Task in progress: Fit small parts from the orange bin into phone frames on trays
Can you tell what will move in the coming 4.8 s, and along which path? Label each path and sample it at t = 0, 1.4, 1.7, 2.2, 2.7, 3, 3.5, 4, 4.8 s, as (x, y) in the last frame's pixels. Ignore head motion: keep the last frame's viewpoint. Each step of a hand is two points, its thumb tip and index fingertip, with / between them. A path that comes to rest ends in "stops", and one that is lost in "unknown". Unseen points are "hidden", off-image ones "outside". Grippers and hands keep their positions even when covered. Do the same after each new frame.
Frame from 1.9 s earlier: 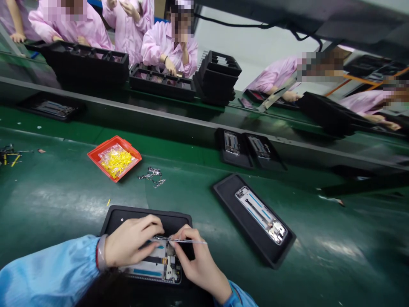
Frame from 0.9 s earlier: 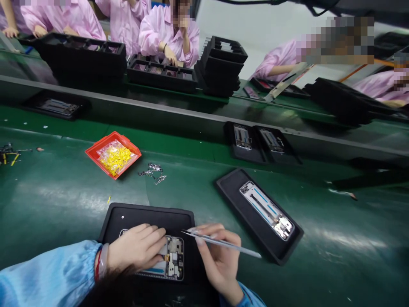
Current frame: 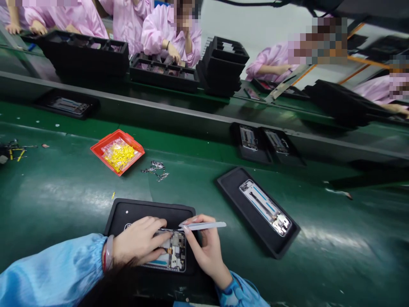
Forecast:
metal tweezers: (202, 226) (187, 228) (187, 230) (187, 231) (189, 231) (189, 232) (189, 235) (196, 238) (184, 248)
left hand: (163, 246)/(169, 235) (156, 227)/(158, 233) (156, 225)/(158, 232) (152, 227)/(158, 234) (152, 230)/(159, 234) (153, 231)/(160, 234) (154, 232)/(159, 234) (150, 231)/(160, 234) (154, 230)/(159, 234)
right hand: (188, 227)/(192, 223) (174, 232)/(175, 228) (174, 233)/(172, 231) (174, 233)/(173, 234) (176, 233)/(176, 232) (176, 234)/(175, 234) (174, 237)/(173, 234) (180, 237)/(182, 235) (178, 245)/(168, 238)

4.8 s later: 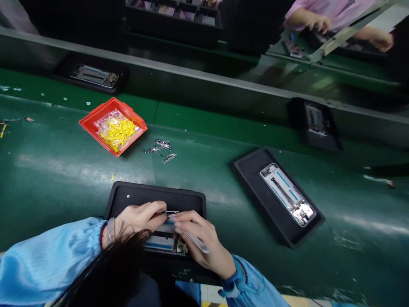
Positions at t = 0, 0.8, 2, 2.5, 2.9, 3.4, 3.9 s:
metal tweezers: (192, 238) (197, 227) (200, 231) (247, 242) (210, 223) (213, 226) (210, 227)
left hand: (158, 215)/(164, 218) (162, 217)/(164, 217) (160, 211)/(165, 212) (154, 214)/(167, 212) (151, 208)/(166, 209) (156, 203)/(164, 207) (156, 202)/(164, 206)
right hand: (184, 232)/(173, 227) (185, 226)/(186, 226) (186, 226)/(188, 227) (226, 226)/(233, 227) (201, 219)/(205, 223) (200, 222)/(203, 224) (200, 225)/(204, 225)

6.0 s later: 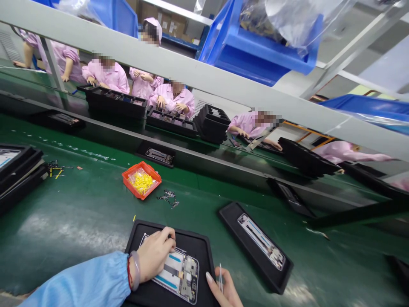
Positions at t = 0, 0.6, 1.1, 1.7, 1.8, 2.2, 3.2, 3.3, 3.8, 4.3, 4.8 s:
metal tweezers: hidden hidden hidden (166, 166) (171, 164) (191, 216) (168, 199) (169, 199) (170, 203) (172, 217) (158, 221)
black tray with phone frame: (169, 269) (210, 219) (213, 201) (219, 172) stops
black tray with phone frame: (157, 154) (157, 154) (157, 154) (165, 152) (172, 150) (182, 188) (165, 261) stops
small flex strip part: hidden hidden hidden hidden hidden hidden hidden hidden (166, 197) (158, 208) (154, 203)
left hand: (166, 246)/(172, 252) (157, 220)/(165, 215) (166, 230)/(167, 235) (170, 238)/(167, 243) (168, 236)/(168, 241) (150, 213)/(151, 215) (144, 202)/(139, 206) (144, 203)/(140, 206) (150, 201)/(147, 207) (160, 209)/(155, 214) (152, 208)/(156, 209)

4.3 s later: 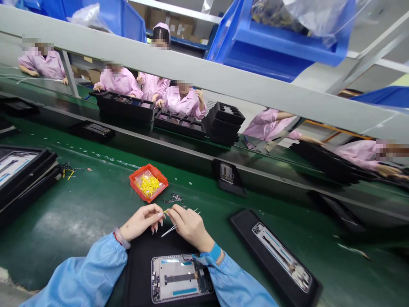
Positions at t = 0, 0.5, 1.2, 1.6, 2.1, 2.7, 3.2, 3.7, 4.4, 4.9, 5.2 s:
metal tweezers: (179, 223) (164, 226) (161, 177) (163, 188) (164, 192) (165, 194) (193, 198) (211, 221) (195, 244) (202, 293) (244, 276)
black tray with phone frame: (173, 271) (173, 271) (173, 271) (173, 271) (173, 271) (173, 271) (173, 271) (173, 271) (170, 269) (164, 287) (166, 287)
small flex strip part: (164, 212) (161, 207) (143, 191) (148, 193) (151, 196) (153, 199) (176, 200) (185, 213) (180, 234) (181, 295) (186, 278)
left hand: (165, 214)/(161, 219) (158, 212)/(162, 214) (143, 190)/(144, 195) (146, 195)/(147, 200) (147, 200)/(153, 200) (149, 201)/(151, 200) (144, 182)/(147, 183) (178, 217)/(176, 214) (183, 232)/(176, 231) (171, 306)/outside (178, 283)/(183, 290)
right hand: (172, 216)/(168, 212) (165, 211)/(161, 208) (155, 181)/(154, 183) (150, 194)/(150, 194) (153, 197)/(153, 199) (155, 199)/(154, 200) (177, 200)/(178, 202) (194, 214)/(190, 214) (195, 248)/(189, 242) (202, 290)/(197, 289) (238, 260)/(226, 272)

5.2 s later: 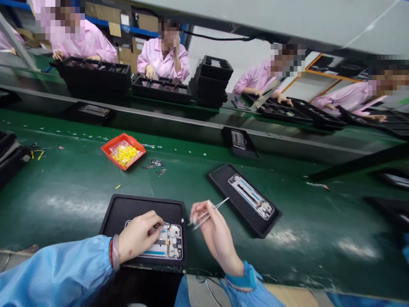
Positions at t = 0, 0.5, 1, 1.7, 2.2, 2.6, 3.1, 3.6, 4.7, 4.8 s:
metal tweezers: (210, 213) (190, 208) (190, 217) (191, 219) (191, 223) (190, 224) (192, 225) (194, 217) (188, 222) (188, 222)
right hand: (204, 202)/(196, 213) (179, 213)/(181, 213) (176, 220)/(181, 220) (175, 221)/(180, 224) (175, 224)/(179, 228) (175, 225)/(179, 228) (177, 226)/(180, 228) (179, 216)/(184, 216) (171, 223)/(176, 222) (171, 223)/(175, 222)

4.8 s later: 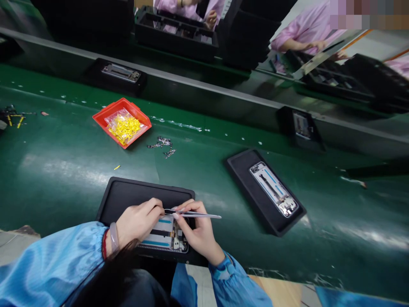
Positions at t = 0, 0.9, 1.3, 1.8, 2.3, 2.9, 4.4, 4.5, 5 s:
metal tweezers: (197, 215) (193, 219) (196, 220) (197, 219) (197, 223) (196, 219) (197, 226) (200, 227) (196, 226)
left hand: (156, 211)/(160, 216) (150, 225)/(162, 221) (152, 223)/(161, 220) (149, 221)/(160, 220) (152, 219)/(161, 218) (154, 220)/(162, 217) (158, 219)/(162, 218) stops
right hand: (177, 213)/(182, 213) (175, 216)/(170, 218) (175, 217)/(172, 218) (176, 217)/(173, 218) (176, 219)/(173, 221) (177, 216)/(173, 219) (179, 219)/(175, 222) (179, 219)/(179, 222) (175, 219)/(176, 223)

